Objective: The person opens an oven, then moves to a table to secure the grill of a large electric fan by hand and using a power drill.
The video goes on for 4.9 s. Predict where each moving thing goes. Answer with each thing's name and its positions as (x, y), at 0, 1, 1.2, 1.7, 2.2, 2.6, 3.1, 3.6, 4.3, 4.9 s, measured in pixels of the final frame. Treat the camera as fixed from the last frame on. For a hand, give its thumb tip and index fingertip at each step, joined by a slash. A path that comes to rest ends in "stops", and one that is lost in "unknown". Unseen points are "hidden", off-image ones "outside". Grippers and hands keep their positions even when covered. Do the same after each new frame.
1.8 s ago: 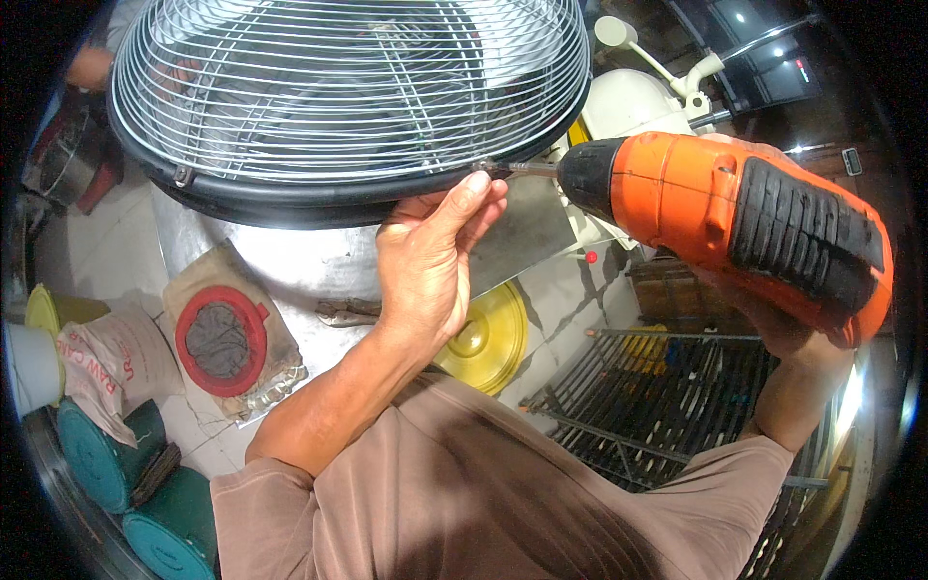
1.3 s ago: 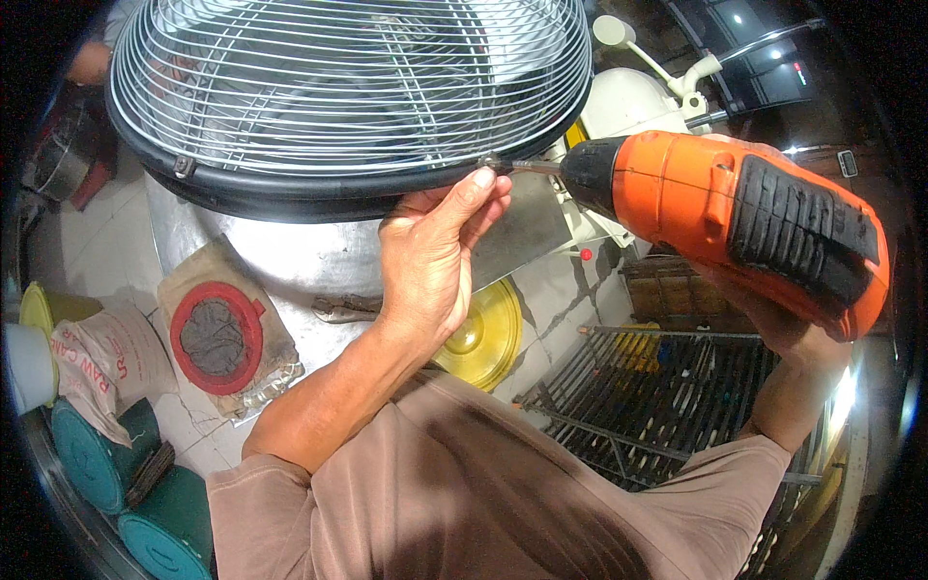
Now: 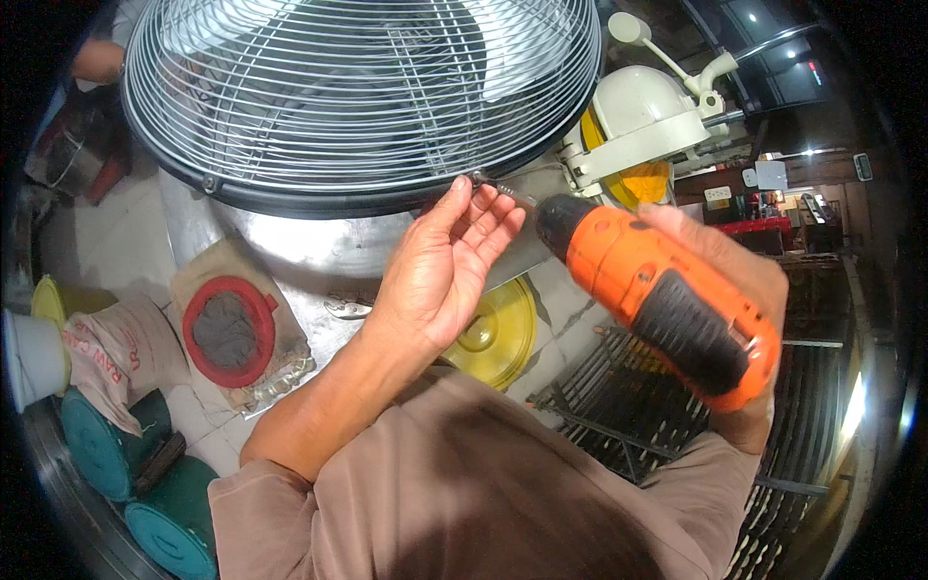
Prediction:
orange and black cordless drill: (655, 287) (617, 332) (612, 338) (606, 345) (607, 344) (621, 358) (625, 349) (638, 324) (670, 229) (645, 268)
large electric fan with wire grill: (360, 75) (361, 80) (356, 82) (351, 96) (349, 99) (355, 103) (351, 109) stops
left hand: (464, 179)/(479, 186) (465, 186)/(470, 187) (466, 188)/(474, 189) (466, 187)/(476, 197) (463, 192)/(475, 199) (463, 194)/(486, 194) (468, 194)/(489, 196) (477, 200)/(488, 192) (475, 214)/(480, 194) (478, 220)/(483, 197)
right hand: (645, 291)/(651, 216) (620, 324)/(630, 264) (620, 326)/(627, 273) (609, 340)/(626, 270) (602, 329)/(624, 271) (613, 369)/(635, 278) (623, 321)/(651, 275) (653, 246)/(651, 265) (648, 284)/(661, 175) (613, 283)/(636, 199)

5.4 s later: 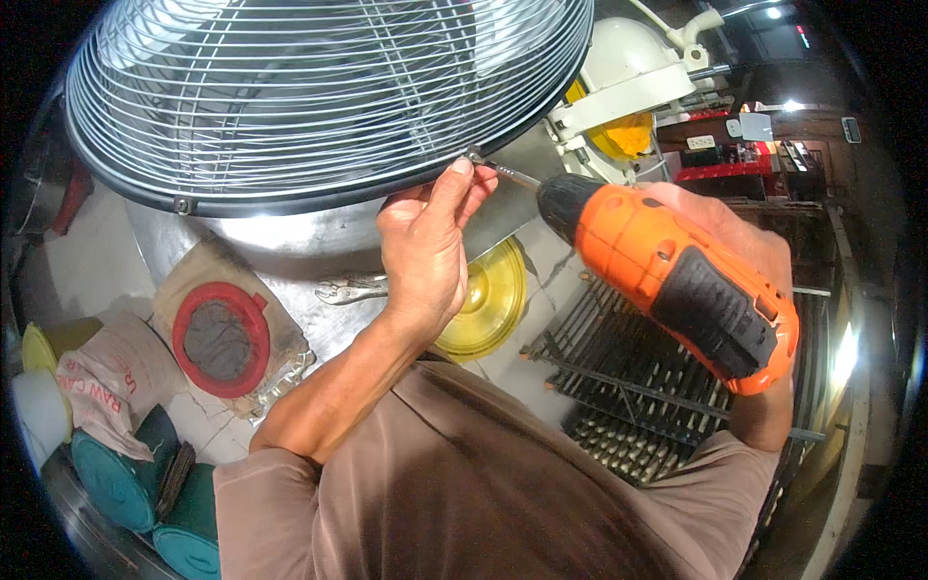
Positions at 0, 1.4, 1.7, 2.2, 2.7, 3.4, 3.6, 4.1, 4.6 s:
orange and black cordless drill: (664, 268) (659, 237) (645, 228) (603, 221) (526, 262) (709, 254) (746, 267) (832, 302) (831, 254)
large electric fan with wire grill: (326, 72) (342, 56) (364, 53) (469, 1) outside outside (354, 5) (309, 14) (313, 39)
left hand: (460, 164)/(473, 161) (440, 167)/(450, 169) (465, 172)/(476, 164) (503, 130)/(530, 128) (459, 70)/(570, 109) (549, 129)/(566, 121) (558, 166)/(558, 125) (576, 212)/(560, 134) (581, 201)/(572, 132)
right hand: (651, 271)/(647, 190) (622, 261)/(643, 207) (622, 251)/(614, 208) (584, 231)/(558, 184) (489, 278)/(462, 240) (653, 267)/(687, 213) (699, 291)/(743, 226) (758, 314)/(804, 257) (782, 312)/(808, 258)

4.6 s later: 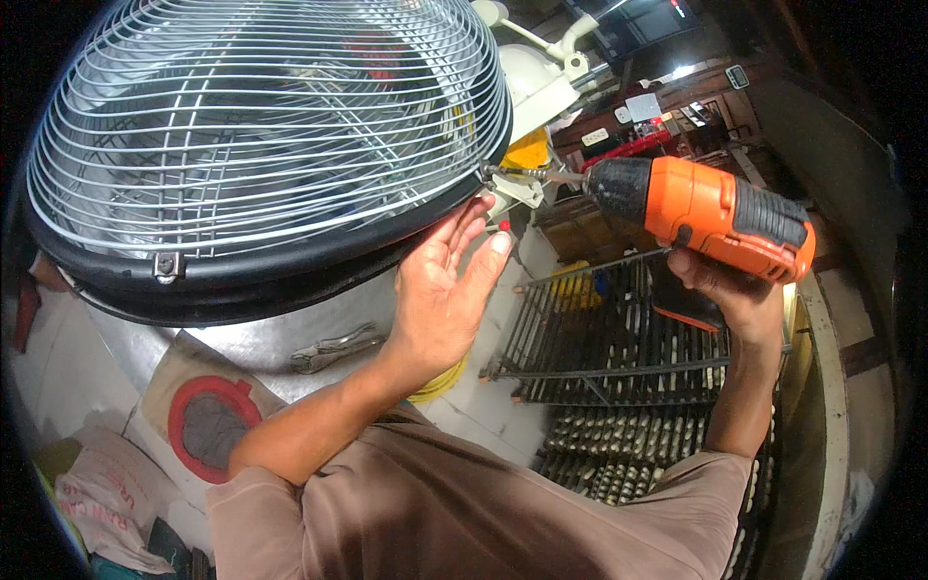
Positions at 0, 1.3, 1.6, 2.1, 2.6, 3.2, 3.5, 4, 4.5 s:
orange and black cordless drill: (705, 213) (680, 109) (685, 122) (686, 122) (679, 126) (702, 149) (708, 202) (446, 237) (459, 243)
large electric fan with wire grill: (273, 145) (271, 155) (276, 155) (266, 149) (268, 154) (269, 145) (292, 104) (417, 66) (402, 88)
left hand: (501, 240)/(484, 186) (496, 269)/(474, 202) (502, 273)/(479, 201) (500, 269)/(477, 197) (497, 271)/(477, 199) (486, 244)/(474, 192) (485, 245)/(466, 187) (469, 242)/(446, 197) (499, 242)/(472, 192)
right hand: (675, 269)/(686, 223) (681, 187)/(678, 149) (684, 197)/(678, 141) (685, 189)/(685, 155) (684, 192)/(680, 141) (696, 210)/(704, 167) (657, 229)/(674, 188) (436, 246)/(448, 213) (481, 199)/(483, 181)

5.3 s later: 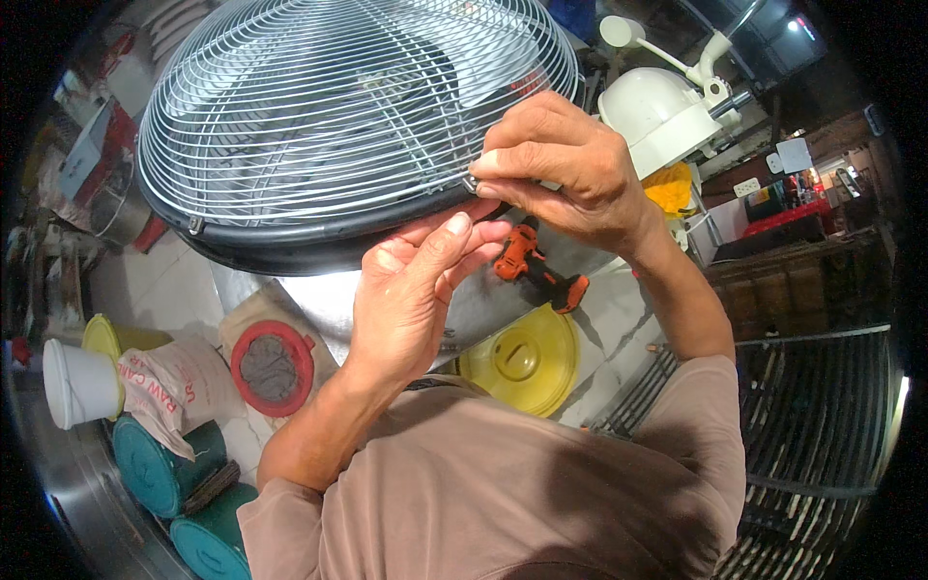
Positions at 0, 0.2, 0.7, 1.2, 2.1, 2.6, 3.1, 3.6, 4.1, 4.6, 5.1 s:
orange and black cordless drill: (528, 261) (528, 261) (528, 261) (528, 261) (528, 261) (528, 261) (528, 261) (528, 261) (606, 270) (769, 210) (692, 145)
large electric fan with wire grill: (355, 116) (365, 118) (375, 116) (374, 113) (346, 125) (344, 130) (359, 145) (332, 102) (312, 97) (307, 129) (327, 129)
left hand: (457, 213)/(483, 193) (457, 198)/(481, 197) (461, 189)/(480, 199) (454, 194)/(476, 196) (460, 196)/(482, 197) (457, 198)/(481, 199) (451, 200)/(474, 201) (453, 215)/(475, 221) (461, 222)/(481, 223) (441, 206)/(460, 204) (444, 206)/(463, 203)
right hand: (494, 193)/(489, 166) (491, 190)/(486, 169) (559, 248)/(568, 229) (506, 198)/(498, 179) (499, 185)/(489, 170) (492, 186)/(494, 166) (486, 192)/(487, 175) (542, 288)/(543, 247) (589, 289)/(601, 264) (758, 274)/(786, 222) (701, 241)/(718, 156)

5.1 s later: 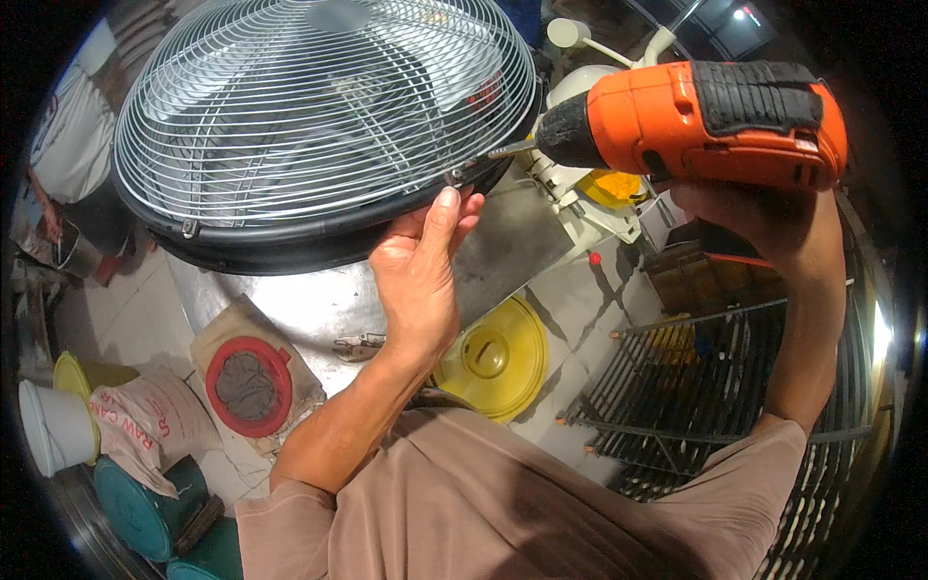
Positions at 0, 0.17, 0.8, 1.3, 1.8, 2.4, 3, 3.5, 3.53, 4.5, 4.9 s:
orange and black cordless drill: (693, 126) (680, 115) (661, 123) (650, 74) (639, 60) (643, 62) (623, 40) (608, 38) (604, 37) (645, 67) (738, 145)
large electric fan with wire grill: (326, 119) (322, 119) (323, 126) (324, 126) (321, 130) (323, 129) (320, 126) (320, 133) (318, 134) (318, 99) (322, 88)
left hand: (447, 192)/(458, 191) (447, 190)/(458, 188) (450, 190)/(461, 189) (452, 192)/(465, 190) (452, 203)/(467, 193) (450, 196)/(473, 194) (448, 197)/(473, 194) (445, 199)/(471, 199) (445, 200)/(471, 199) (474, 222)/(494, 229) (429, 210)/(459, 224)
right hand: (687, 201)/(695, 136) (672, 182)/(678, 125) (673, 202)/(677, 134) (675, 164)/(670, 110) (675, 157)/(668, 112) (707, 187)/(680, 108) (700, 178)/(662, 107) (678, 156)/(632, 96) (677, 156)/(631, 96) (684, 182)/(635, 106) (706, 205)/(702, 155)

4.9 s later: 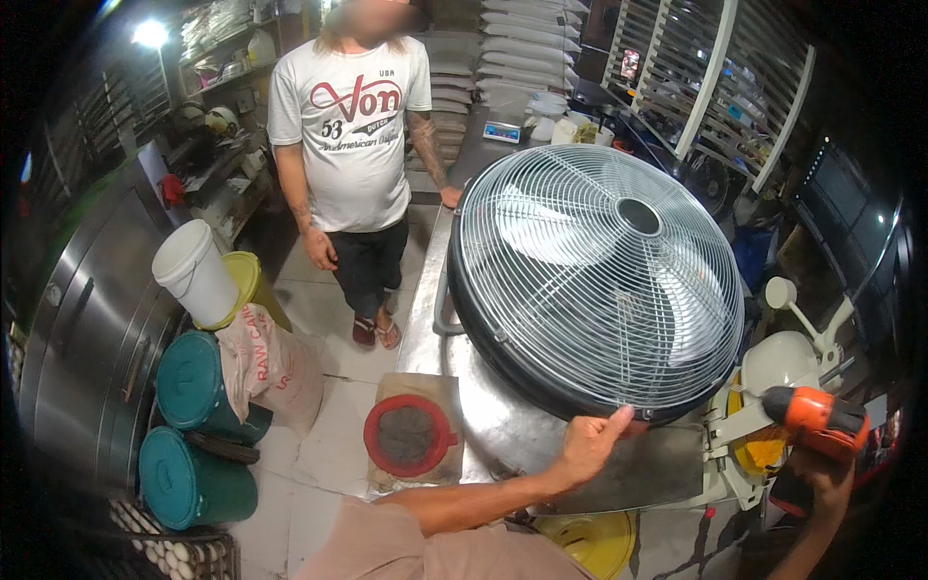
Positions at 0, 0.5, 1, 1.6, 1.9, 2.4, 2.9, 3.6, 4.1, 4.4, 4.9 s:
orange and black cordless drill: (816, 420) (761, 479) (669, 467) (638, 460) (639, 458) (639, 458) (639, 458) (639, 458) (639, 458) (639, 458) (684, 462)
large electric fan with wire grill: (596, 280) (592, 285) (592, 282) (593, 284) (593, 284) (590, 281) (593, 286) (573, 330) stops
left hand: (625, 409)/(635, 428) (588, 401)/(603, 422) (591, 400)/(606, 420) (517, 456)/(518, 438) (487, 408)/(482, 384) (462, 336)/(445, 316) (490, 341)/(446, 309) (452, 354)/(466, 355) (552, 455)/(551, 455) (536, 493)/(542, 485) (516, 491)/(540, 482)
right hand: (791, 467)/(807, 428) (738, 489)/(749, 479) (666, 471)/(684, 448) (639, 465)/(656, 449) (636, 461)/(648, 446) (695, 407)/(690, 400) (726, 367)/(713, 355) (705, 383)/(707, 378) (675, 479)/(676, 478) (642, 483)/(648, 479) (677, 488)/(690, 459)

